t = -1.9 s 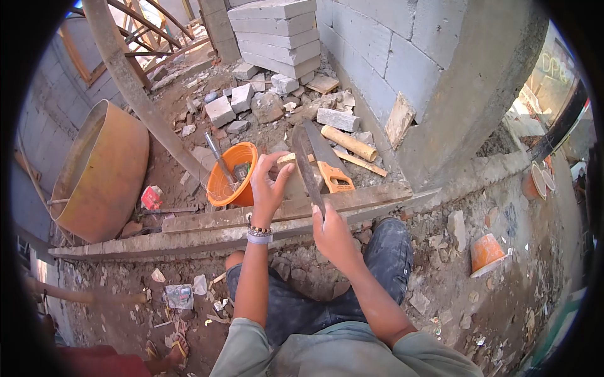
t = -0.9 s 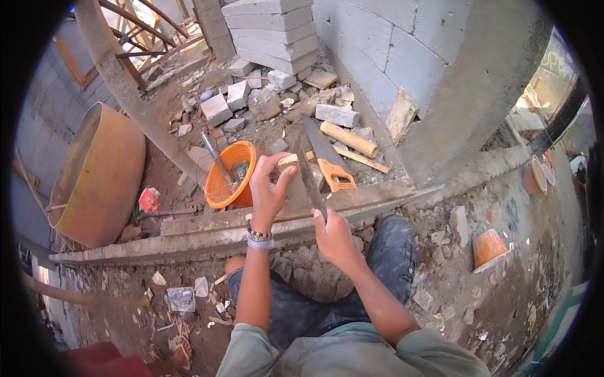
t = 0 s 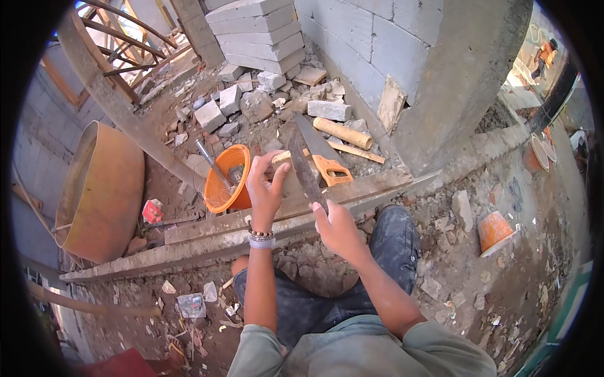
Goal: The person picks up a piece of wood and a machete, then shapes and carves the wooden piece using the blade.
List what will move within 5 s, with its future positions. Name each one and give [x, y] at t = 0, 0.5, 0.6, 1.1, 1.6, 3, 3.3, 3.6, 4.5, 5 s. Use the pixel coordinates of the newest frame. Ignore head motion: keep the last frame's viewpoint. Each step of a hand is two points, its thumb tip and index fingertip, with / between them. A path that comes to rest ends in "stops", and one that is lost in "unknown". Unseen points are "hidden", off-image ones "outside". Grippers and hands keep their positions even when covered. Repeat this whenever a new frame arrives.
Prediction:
machete with dark blade: [306, 177] [307, 175] [307, 174] [305, 173] [302, 177] [307, 164] [296, 177] [307, 153] [306, 164] [305, 156]
right hand: [316, 203]/[319, 211] [314, 203]/[312, 207] [317, 201]/[314, 206] [312, 204]/[310, 206] [312, 202]/[315, 206] [314, 195]/[309, 198] [308, 205]/[312, 202] [317, 195]/[316, 189] [315, 198]/[316, 195] [315, 193]/[319, 189]

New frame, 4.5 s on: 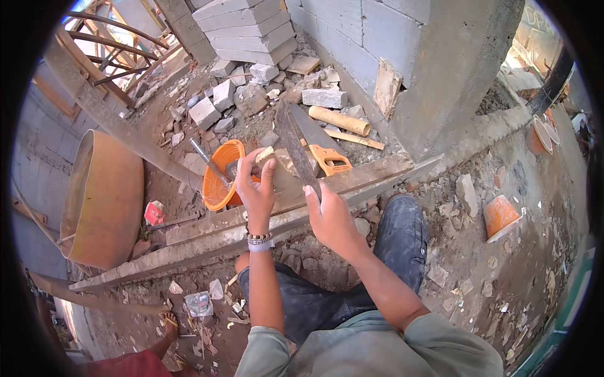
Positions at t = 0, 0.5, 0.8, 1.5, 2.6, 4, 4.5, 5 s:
machete with dark blade: [297, 156] [295, 148] [288, 163] [291, 150] [295, 150] [302, 162] [297, 165] [294, 167]
right hand: [308, 191]/[311, 188] [307, 186]/[313, 181] [302, 192]/[308, 190] [305, 184]/[309, 179] [307, 185]/[309, 189] [310, 186]/[307, 194] [307, 188]/[309, 197] [307, 196]/[313, 202]

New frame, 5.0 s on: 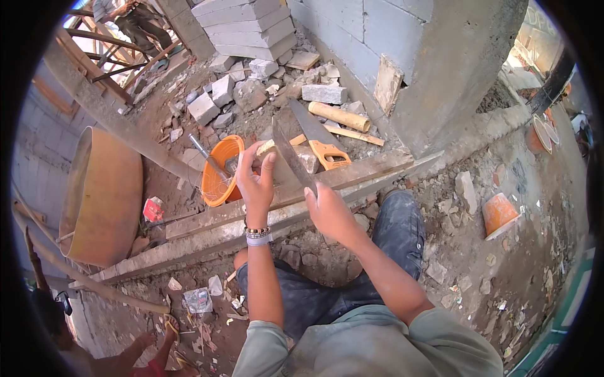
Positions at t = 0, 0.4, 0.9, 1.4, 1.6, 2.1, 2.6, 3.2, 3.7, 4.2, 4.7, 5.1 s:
machete with dark blade: [294, 163] [293, 154] [308, 142] [301, 166] [308, 167] [301, 170] [297, 168] [300, 171] [303, 177] [312, 185] [299, 186] [300, 182]
short wooden plank: [279, 167] [286, 166] [292, 160] [292, 163] [299, 165] [283, 168] [272, 169] [272, 169] [272, 169] [289, 189] stops
left hand: [274, 152]/[263, 142] [280, 152]/[269, 143] [280, 149]/[271, 140] [274, 151]/[265, 142] [287, 149]/[276, 141] [270, 152]/[260, 139] [272, 212]/[251, 190] [275, 218]/[256, 201] [277, 203]/[233, 171] [288, 172]/[275, 163] stops
right hand: [308, 191]/[313, 198] [308, 184]/[311, 186] [314, 177]/[315, 183] [311, 191]/[315, 197] [315, 192]/[319, 201] [312, 195]/[316, 202] [309, 194]/[314, 202] [311, 199]/[317, 207] [315, 208]/[320, 214] [323, 208]/[318, 221] [313, 217]/[319, 216] [313, 214]/[317, 213]

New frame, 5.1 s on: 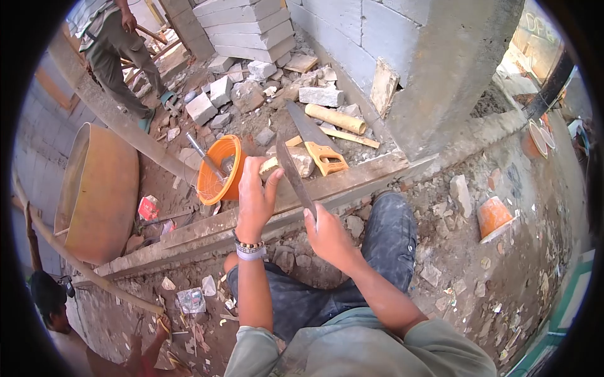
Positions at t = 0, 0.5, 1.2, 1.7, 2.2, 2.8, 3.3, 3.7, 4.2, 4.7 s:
machete with dark blade: [295, 180] [296, 174] [293, 179] [308, 182] [296, 182] [289, 170] [295, 182] [292, 175] [297, 182] [295, 169]
right hand: [308, 213]/[311, 211] [307, 207]/[311, 201] [306, 208]/[313, 205] [317, 206]/[319, 207] [308, 206]/[313, 207] [301, 207]/[306, 202] [306, 206]/[312, 209] [304, 202]/[307, 205] [311, 208]/[316, 205] [306, 198]/[311, 200]

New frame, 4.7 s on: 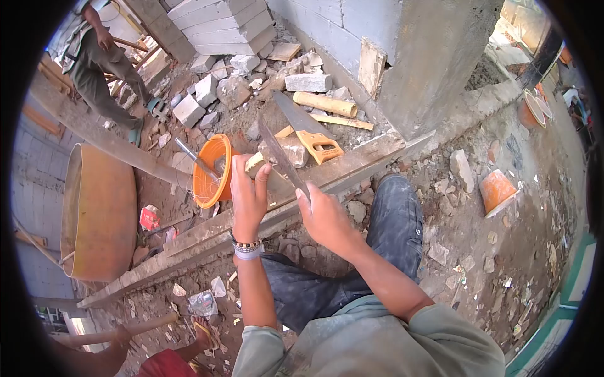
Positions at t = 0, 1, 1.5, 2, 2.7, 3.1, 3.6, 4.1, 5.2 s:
machete with dark blade: [285, 164] [283, 169] [285, 160] [287, 165] [296, 155] [290, 159] [286, 176] [283, 170] [281, 170]

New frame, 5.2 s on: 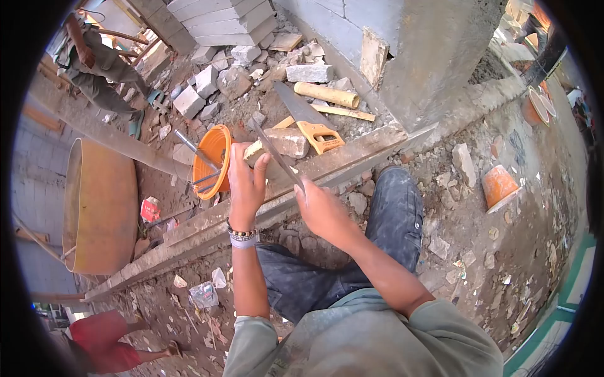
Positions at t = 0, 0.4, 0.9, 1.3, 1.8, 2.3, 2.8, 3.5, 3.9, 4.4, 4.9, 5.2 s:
machete with dark blade: [280, 160] [283, 165] [285, 160] [283, 160] [284, 153] [285, 151] [283, 164] [290, 153] [291, 159] [301, 142] [286, 163] [290, 142]
right hand: [297, 190]/[304, 192] [299, 189]/[305, 190] [304, 183]/[307, 184] [299, 182]/[304, 183] [299, 180]/[305, 184] [299, 183]/[305, 188] [301, 189]/[307, 194] [308, 184]/[313, 191] [308, 185]/[314, 190] [309, 179]/[311, 186] [301, 190]/[305, 195] [306, 182]/[310, 190]

